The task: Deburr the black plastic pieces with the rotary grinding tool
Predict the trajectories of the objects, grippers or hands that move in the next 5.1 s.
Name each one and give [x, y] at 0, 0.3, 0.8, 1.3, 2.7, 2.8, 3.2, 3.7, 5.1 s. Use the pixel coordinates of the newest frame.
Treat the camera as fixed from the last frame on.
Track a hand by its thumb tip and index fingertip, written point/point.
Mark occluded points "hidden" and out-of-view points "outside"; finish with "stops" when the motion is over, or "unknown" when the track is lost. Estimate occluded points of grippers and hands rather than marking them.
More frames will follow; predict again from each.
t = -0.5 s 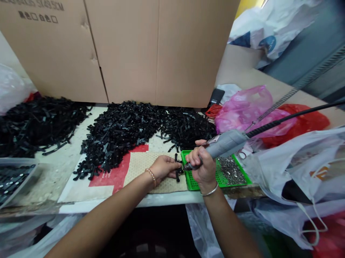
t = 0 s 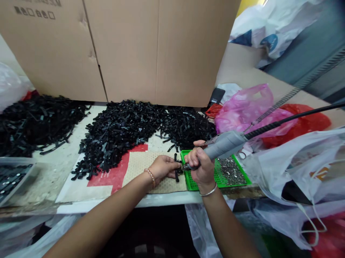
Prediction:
grey corded rotary tool: [218, 148] [218, 149] [217, 148] [216, 147] [216, 148] [216, 148] [216, 148] [212, 148] [239, 135]
left hand: [187, 163]/[177, 167] [187, 164]/[177, 168] [187, 163]/[178, 168] [187, 163]/[178, 167] [187, 164]/[178, 168] [187, 163]/[178, 168] [187, 163]/[178, 168] [185, 163]/[178, 168] [182, 170]/[182, 167]
right hand: [198, 148]/[197, 144] [197, 149]/[195, 144] [196, 149]/[194, 145] [195, 149]/[194, 145] [194, 149]/[193, 146] [194, 150]/[193, 146] [194, 149]/[193, 145] [190, 151]/[189, 150] [220, 134]/[220, 134]

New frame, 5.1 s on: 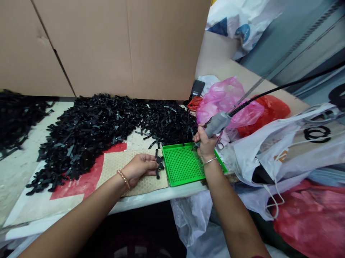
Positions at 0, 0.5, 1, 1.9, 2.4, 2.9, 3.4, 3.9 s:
grey corded rotary tool: [213, 127] [212, 127] [211, 128] [209, 125] [203, 127] [198, 129] [189, 132] [186, 133]

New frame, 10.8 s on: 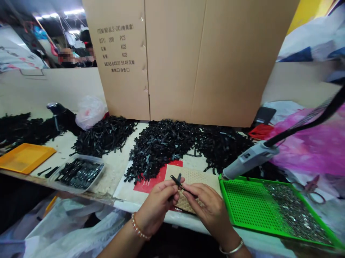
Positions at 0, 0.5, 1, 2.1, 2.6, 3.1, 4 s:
black plastic linked piece: [181, 186] [175, 183] [164, 183] [180, 195] [181, 197] [179, 193] [182, 199]
short black plastic link: hidden hidden hidden [181, 175] [188, 185] [183, 175] [179, 176]
left hand: [183, 187]/[185, 181] [175, 180]/[180, 182] [164, 174]/[166, 183] [180, 185]/[188, 187] [181, 187]/[186, 191] [178, 185]/[183, 188] [184, 189]/[186, 195]
right hand: [187, 194]/[182, 187] [183, 194]/[177, 185] [177, 159]/[176, 157] [177, 175]/[180, 174] [179, 180]/[178, 178] [186, 177]/[182, 170] [181, 179]/[180, 170]

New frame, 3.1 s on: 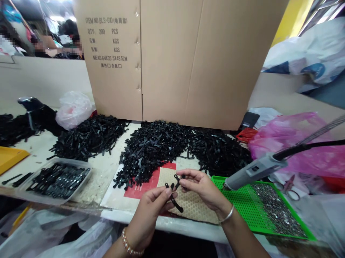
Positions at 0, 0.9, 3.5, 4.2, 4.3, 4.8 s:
grey corded rotary tool: [252, 172] [252, 172] [252, 172] [285, 170] [303, 169] [299, 166]
black plastic linked piece: [174, 199] [177, 206] [179, 192] [198, 191] [199, 189] [202, 194]
short black plastic link: [177, 180] [173, 181] [165, 185] [190, 175] [192, 175] [195, 178]
left hand: [173, 190]/[177, 193] [179, 194]/[181, 200] [178, 190]/[178, 190] [196, 184]/[197, 186] [198, 184]/[199, 185] [203, 189]/[202, 192]

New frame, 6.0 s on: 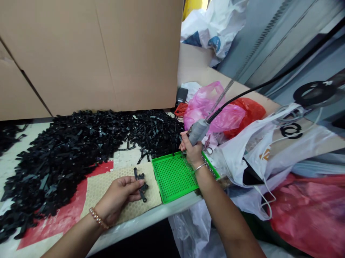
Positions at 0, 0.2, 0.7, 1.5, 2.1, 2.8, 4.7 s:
grey corded rotary tool: [196, 134] [196, 134] [194, 134] [157, 144] [153, 147] [144, 149] hidden
black plastic linked piece: [142, 191] [142, 190] [142, 190] [139, 193] [139, 193] [139, 194] [142, 176]
right hand: [183, 134]/[181, 135] [182, 134]/[181, 135] [180, 135]/[180, 137] [145, 144]/[144, 143] [141, 148]/[141, 146] [130, 158]/[135, 158] unknown

